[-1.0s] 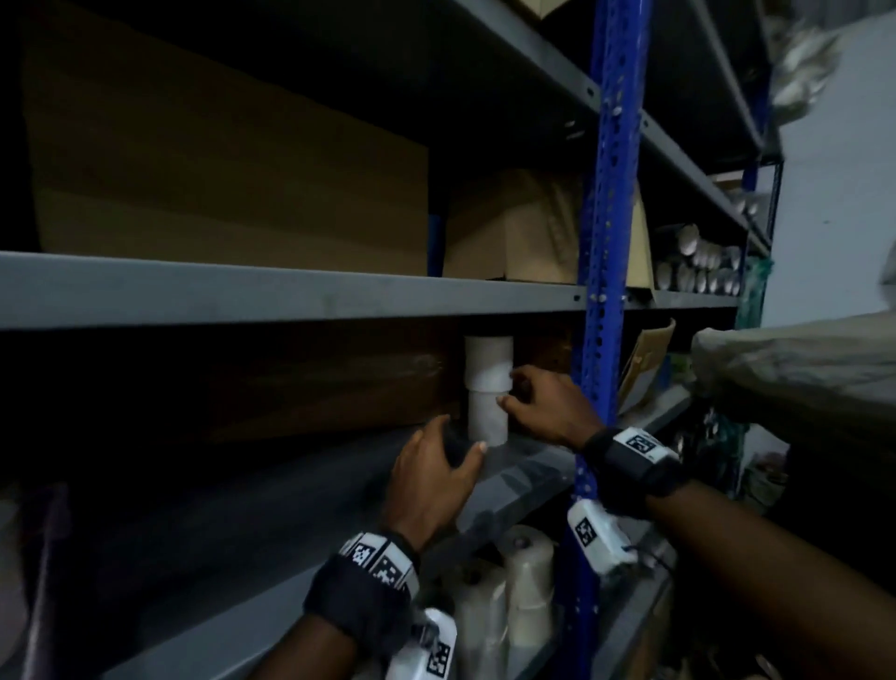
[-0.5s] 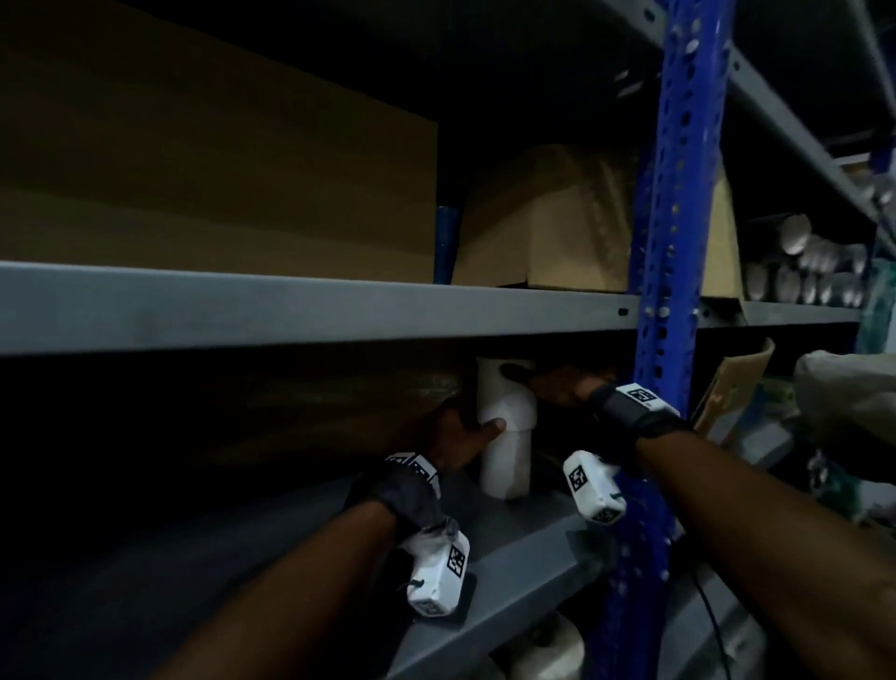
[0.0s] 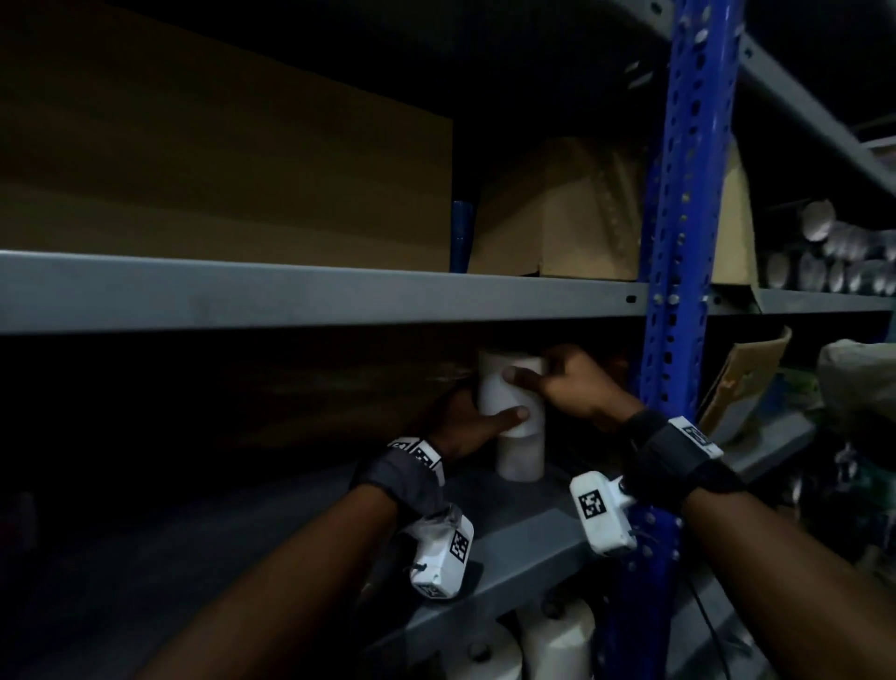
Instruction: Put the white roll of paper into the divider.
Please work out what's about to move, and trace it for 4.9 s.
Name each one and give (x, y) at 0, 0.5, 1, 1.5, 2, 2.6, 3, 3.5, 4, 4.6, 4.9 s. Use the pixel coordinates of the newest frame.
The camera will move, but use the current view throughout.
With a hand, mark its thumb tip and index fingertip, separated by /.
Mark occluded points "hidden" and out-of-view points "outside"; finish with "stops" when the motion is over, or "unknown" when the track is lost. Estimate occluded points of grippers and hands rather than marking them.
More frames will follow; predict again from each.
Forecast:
white paper roll: (511, 394) (387, 503) hidden hidden hidden hidden outside outside outside stops
left hand: (519, 410)/(506, 390) (440, 591)/(376, 470) unknown
right hand: (504, 371)/(510, 355) (395, 504)/(403, 435) unknown

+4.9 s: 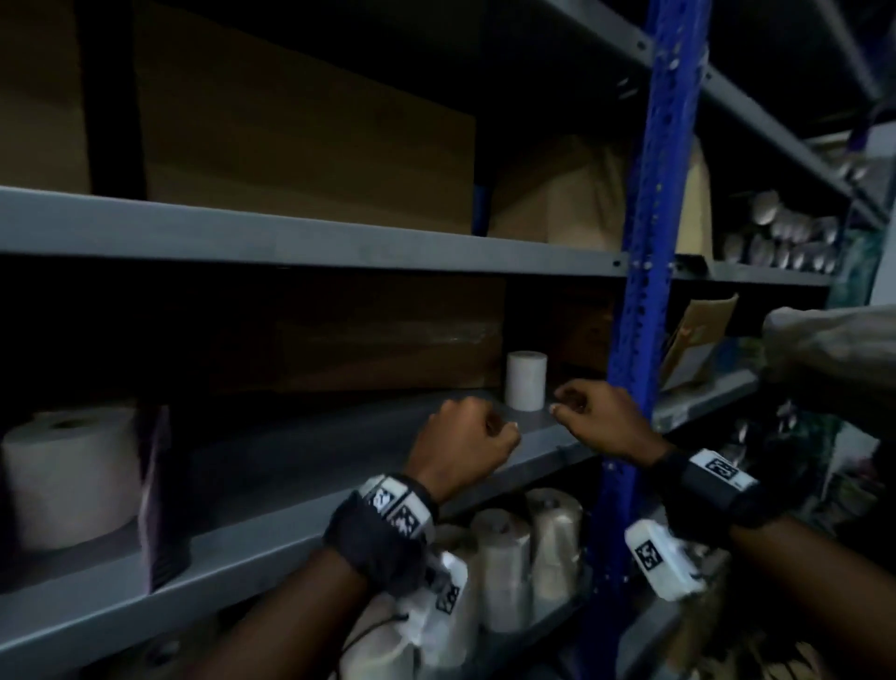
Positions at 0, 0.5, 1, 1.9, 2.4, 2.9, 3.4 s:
white paper roll: (525, 380) (527, 380) (529, 383) outside outside outside outside
left hand: (517, 429)/(492, 449) (513, 390)/(506, 395) (534, 411)/(529, 391) outside outside (135, 667)/(52, 575) outside
right hand: (551, 408)/(556, 399) (526, 369)/(531, 350) (533, 380)/(527, 357) outside/(73, 626) outside outside/(25, 454) outside/(52, 162)

